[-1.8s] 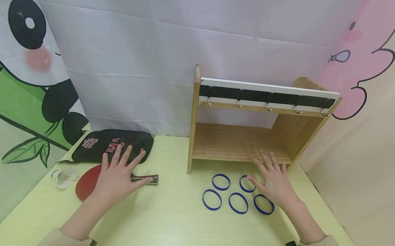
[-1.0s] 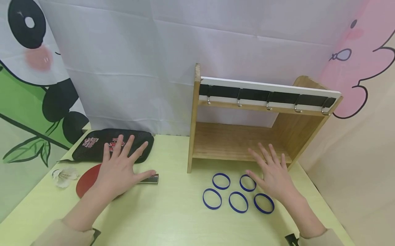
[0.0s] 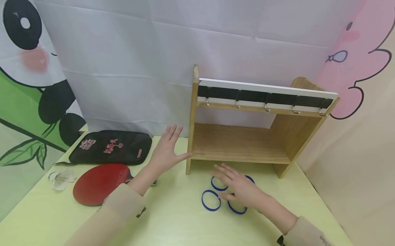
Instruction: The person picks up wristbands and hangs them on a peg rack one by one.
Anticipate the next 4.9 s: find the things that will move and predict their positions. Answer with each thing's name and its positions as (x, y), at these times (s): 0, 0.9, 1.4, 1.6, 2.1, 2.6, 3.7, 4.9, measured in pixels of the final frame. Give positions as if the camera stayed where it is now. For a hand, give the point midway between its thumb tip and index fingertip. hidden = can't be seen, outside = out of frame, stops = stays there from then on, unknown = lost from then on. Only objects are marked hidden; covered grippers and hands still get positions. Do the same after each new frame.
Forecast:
blue wristband: (211, 200) (211, 200) (212, 203) (214, 204) (218, 194) (217, 176) (206, 117) (206, 115)
right hand: (210, 183) (203, 192) (204, 193) (206, 193) (210, 183) (213, 165) (211, 109) (216, 127)

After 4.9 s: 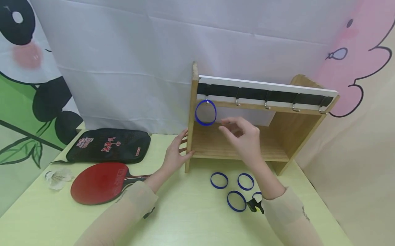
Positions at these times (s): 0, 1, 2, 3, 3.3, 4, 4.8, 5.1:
blue wristband: (236, 201) (236, 201) (236, 201) (233, 181) (235, 167) (238, 129) (235, 112) (235, 114)
right hand: (216, 125) (227, 180) (227, 191) (231, 173) (235, 161) (242, 121) (237, 103) (236, 104)

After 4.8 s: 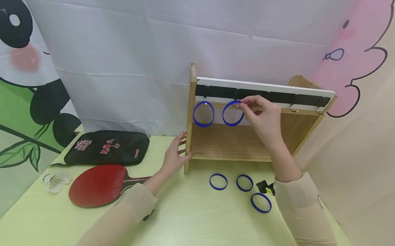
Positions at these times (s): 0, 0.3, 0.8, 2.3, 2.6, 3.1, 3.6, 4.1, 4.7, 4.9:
blue wristband: (218, 182) (218, 182) (218, 182) (218, 182) (218, 182) (218, 182) (220, 180) (226, 179) (241, 172) (248, 165)
right hand: (235, 104) (234, 105) (237, 117) (218, 185) (218, 187) (218, 187) (220, 182) (225, 178) (242, 166) (248, 158)

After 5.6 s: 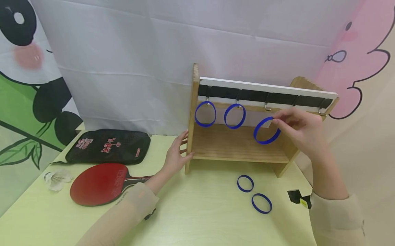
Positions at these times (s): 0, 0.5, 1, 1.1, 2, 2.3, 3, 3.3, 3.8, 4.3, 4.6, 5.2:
blue wristband: (267, 131) (264, 116) stops
blue wristband: (246, 183) (246, 183) (246, 183) (246, 183) (246, 183) (246, 183) (246, 183) (246, 183) (245, 183) (246, 181) (248, 179) (254, 173)
right hand: (269, 120) (268, 106) (266, 108) (267, 108) (256, 145) (250, 157) (246, 182) (245, 186) (245, 189) (246, 185) (247, 180) (253, 172)

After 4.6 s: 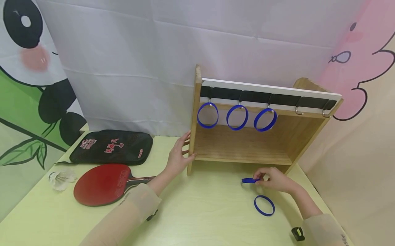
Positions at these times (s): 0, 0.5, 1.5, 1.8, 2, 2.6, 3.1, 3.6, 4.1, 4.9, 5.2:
blue wristband: (250, 180) (257, 175) (286, 151) (297, 138) (302, 130) (295, 120) stops
right hand: (249, 182) (256, 174) (287, 145) (298, 130) (304, 122) (298, 112) (298, 114) (291, 132) (271, 160) (256, 190) (254, 195)

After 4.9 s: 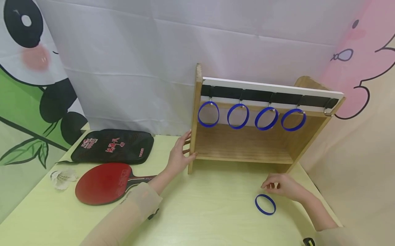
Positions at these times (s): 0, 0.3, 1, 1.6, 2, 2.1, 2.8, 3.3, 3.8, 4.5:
blue wristband: (265, 204) (265, 204) (266, 204) (264, 193) (269, 184) (271, 182) (290, 162) (312, 141) (329, 121) (323, 123)
right hand: (257, 189) (255, 195) (255, 195) (259, 185) (265, 176) (267, 174) (289, 155) (311, 131) (331, 112) (324, 114)

